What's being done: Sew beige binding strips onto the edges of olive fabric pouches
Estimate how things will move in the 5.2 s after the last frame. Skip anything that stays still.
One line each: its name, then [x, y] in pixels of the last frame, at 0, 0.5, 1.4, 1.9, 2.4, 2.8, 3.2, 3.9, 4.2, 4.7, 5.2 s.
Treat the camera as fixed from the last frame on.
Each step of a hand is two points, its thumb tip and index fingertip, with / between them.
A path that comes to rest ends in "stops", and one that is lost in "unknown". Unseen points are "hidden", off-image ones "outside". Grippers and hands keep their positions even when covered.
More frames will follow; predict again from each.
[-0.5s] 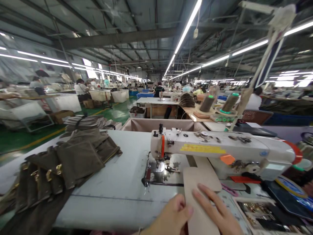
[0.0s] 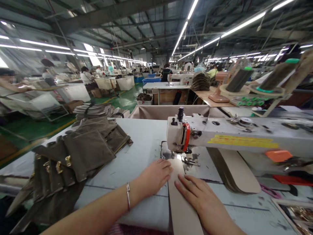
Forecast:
beige binding strip: [183, 199] [178, 194] [176, 191] [176, 189] [176, 186] [176, 185] [177, 195] [182, 194] stops
olive fabric pouch: [89, 150] [89, 150] [89, 150] [91, 148] [101, 153] [120, 167] [136, 179] [158, 195] [161, 191] stops
left hand: [172, 177]/[174, 173] [170, 174]/[174, 161] [172, 173]/[175, 160] [104, 165]/[108, 153] [79, 157]/[91, 149] [80, 161]/[92, 147] unknown
right hand: [191, 198]/[176, 184] [192, 185]/[176, 176] [191, 182]/[177, 171] unknown

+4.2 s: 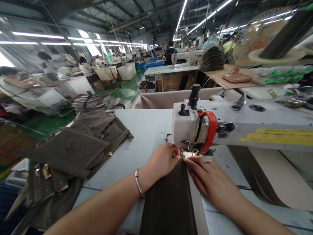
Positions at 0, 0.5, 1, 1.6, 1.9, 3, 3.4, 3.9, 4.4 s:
beige binding strip: [197, 201] [197, 202] [197, 204] [197, 205] [198, 205] [196, 201] [196, 200] [197, 210] [195, 205]
left hand: [177, 158]/[179, 158] [177, 155]/[178, 156] [178, 155]/[179, 157] [177, 154]/[178, 155] [178, 154]/[178, 156] [179, 165]/[182, 159] [179, 165]/[182, 158] [179, 165]/[182, 159] [175, 225]/[184, 210]
right hand: [193, 175]/[185, 160] [194, 175]/[185, 159] [193, 175]/[185, 158] [194, 176]/[184, 161] [194, 176]/[184, 162] [194, 175]/[184, 162] [194, 175]/[184, 161] [196, 180]/[187, 170] unknown

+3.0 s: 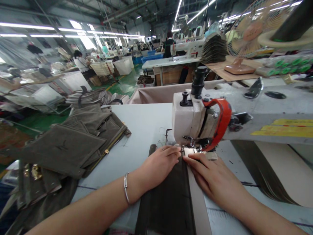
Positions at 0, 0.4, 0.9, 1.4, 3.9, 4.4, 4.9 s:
beige binding strip: [198, 199] [198, 198] [200, 208] [198, 205] [193, 183] [194, 179] [191, 165]
olive fabric pouch: [166, 195] [166, 194] [169, 196] [170, 189] [170, 174] [168, 172] [167, 158]
left hand: [180, 161]/[183, 155] [180, 161]/[183, 154] [180, 161]/[183, 155] [176, 227]/[186, 210] [187, 178]/[189, 162] [183, 221]/[191, 212] [181, 195]/[187, 190]
right hand: [196, 172]/[185, 158] [195, 172]/[185, 158] [198, 177]/[188, 167] unknown

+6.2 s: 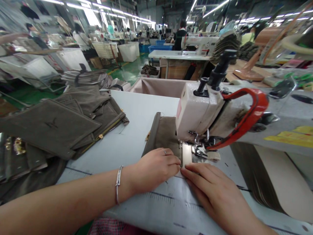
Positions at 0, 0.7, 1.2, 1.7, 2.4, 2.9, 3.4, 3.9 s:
beige binding strip: [187, 152] [186, 148] [185, 147] [185, 146] [182, 148] [172, 138] [155, 171] [139, 179]
olive fabric pouch: [164, 137] [165, 130] [166, 127] [166, 126] [165, 124] [161, 117] [135, 164] [127, 182]
left hand: [177, 174]/[179, 172] [179, 161]/[179, 160] [178, 154]/[180, 152] [178, 153]/[180, 151] [178, 151]/[180, 151] [165, 138]/[169, 137] [131, 201]/[140, 186] [118, 180]/[125, 153]
right hand: [194, 183]/[183, 173] [191, 172]/[182, 158] [188, 169]/[182, 152] [187, 168]/[182, 150] [188, 168]/[182, 153] [190, 167]/[184, 156] [166, 204]/[155, 191] [135, 228]/[145, 182]

